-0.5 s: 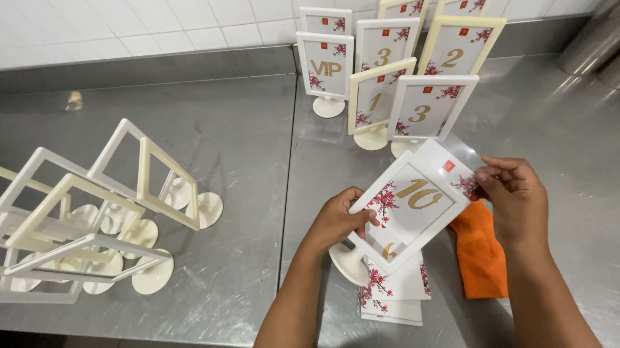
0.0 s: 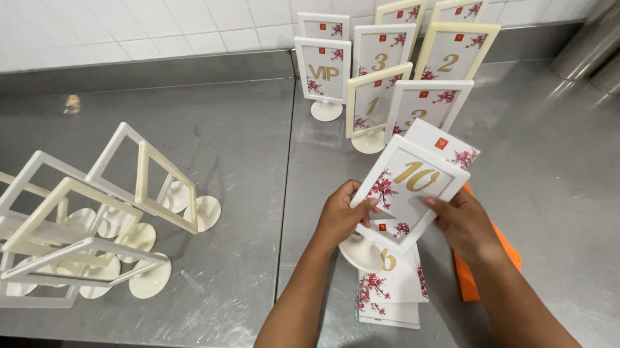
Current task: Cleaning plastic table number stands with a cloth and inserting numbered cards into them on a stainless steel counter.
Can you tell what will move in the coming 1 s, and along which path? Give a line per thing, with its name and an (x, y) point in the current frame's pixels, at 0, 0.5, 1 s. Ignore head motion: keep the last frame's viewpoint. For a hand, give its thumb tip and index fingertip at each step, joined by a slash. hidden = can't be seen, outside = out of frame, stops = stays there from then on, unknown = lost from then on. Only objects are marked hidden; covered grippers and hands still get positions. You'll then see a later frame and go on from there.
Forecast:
white plastic table number stand: (404, 198) (397, 169) (397, 169)
floral number 10 card: (418, 176) (400, 156) (397, 165)
left hand: (376, 199)/(372, 194) (375, 175)/(376, 168) (373, 184)/(370, 176)
right hand: (432, 190)/(429, 178) (413, 168)/(409, 159) (408, 177)/(405, 170)

